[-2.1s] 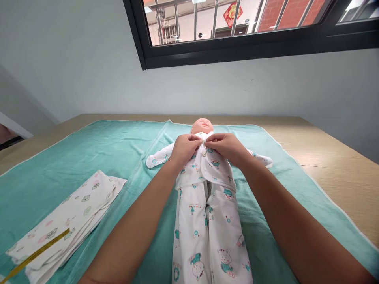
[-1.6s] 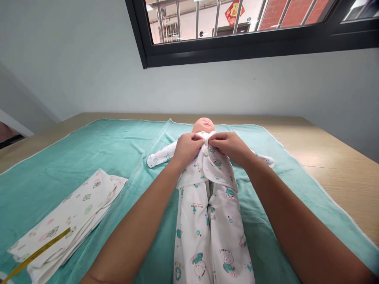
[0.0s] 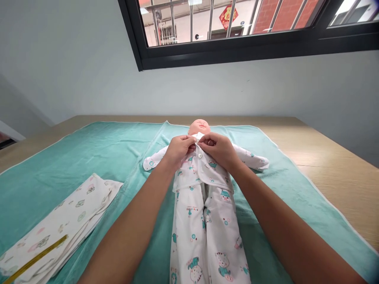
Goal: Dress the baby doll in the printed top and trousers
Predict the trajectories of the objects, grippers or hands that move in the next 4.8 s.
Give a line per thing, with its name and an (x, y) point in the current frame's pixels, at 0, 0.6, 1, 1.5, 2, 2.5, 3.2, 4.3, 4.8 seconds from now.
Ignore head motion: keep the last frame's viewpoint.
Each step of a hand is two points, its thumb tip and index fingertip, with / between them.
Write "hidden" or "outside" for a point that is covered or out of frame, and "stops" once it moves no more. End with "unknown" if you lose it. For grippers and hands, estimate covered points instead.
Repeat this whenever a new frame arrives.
left hand: (198, 140)/(198, 143) (198, 143)/(197, 136) (198, 145)/(197, 140) (193, 140)/(197, 141) (205, 133)/(204, 137) (200, 133)/(203, 135) (202, 131)/(202, 131) stops
right hand: (200, 144)/(200, 145) (200, 143)/(198, 140) (203, 142)/(202, 140) (211, 139)/(207, 138) (212, 129)/(208, 141) (198, 130)/(208, 139) (205, 130)/(208, 136) (201, 131)/(202, 136) (201, 131)/(201, 136)

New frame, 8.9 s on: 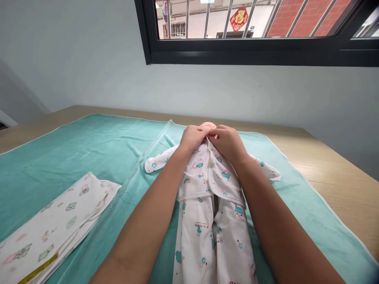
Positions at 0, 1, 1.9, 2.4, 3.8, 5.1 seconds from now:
left hand: (211, 131)/(208, 141) (208, 134)/(210, 130) (206, 136)/(208, 131) (208, 134)/(210, 132) (207, 137)/(204, 133) (209, 137)/(205, 131)

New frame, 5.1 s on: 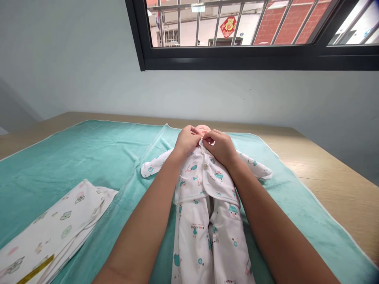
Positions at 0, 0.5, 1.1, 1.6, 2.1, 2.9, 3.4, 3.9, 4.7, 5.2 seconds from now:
left hand: (202, 139)/(199, 134) (199, 139)/(193, 132) (201, 138)/(195, 132) (202, 139)/(196, 132) (201, 140)/(205, 144) (186, 208)/(188, 194) (169, 204)/(170, 206) (196, 257)/(202, 238) (163, 144)/(166, 141) (179, 143)/(177, 137)
right hand: (205, 141)/(204, 143) (204, 139)/(202, 143) (203, 139)/(202, 144) (205, 138)/(204, 138) (211, 134)/(207, 132) (236, 210)/(233, 203) (248, 208)/(254, 219) outside/(204, 269) (254, 144)/(249, 142) (262, 133)/(262, 134)

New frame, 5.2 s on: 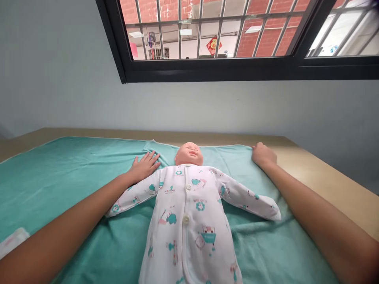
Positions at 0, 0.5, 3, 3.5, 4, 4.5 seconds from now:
white printed baby top: (188, 215) (188, 215) (188, 215) (201, 190) (202, 192) (204, 211)
large teal towel: (101, 237) (101, 242) (108, 245) stops
left hand: (160, 164)/(159, 155) (159, 160)/(159, 154) (152, 199)/(156, 181) (169, 186)/(172, 170) (150, 189)/(148, 178) outside/(208, 254)
right hand: (255, 147)/(256, 148) (269, 139)/(275, 140) outside (226, 172)/(220, 170) (251, 198)/(257, 193) outside/(197, 267)

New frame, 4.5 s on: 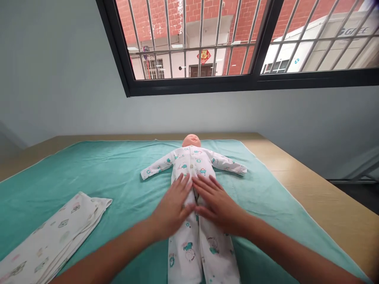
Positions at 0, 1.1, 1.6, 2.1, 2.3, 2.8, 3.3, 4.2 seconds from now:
left hand: (192, 205)/(194, 182) (165, 259)/(172, 266) (184, 164)/(181, 157) unknown

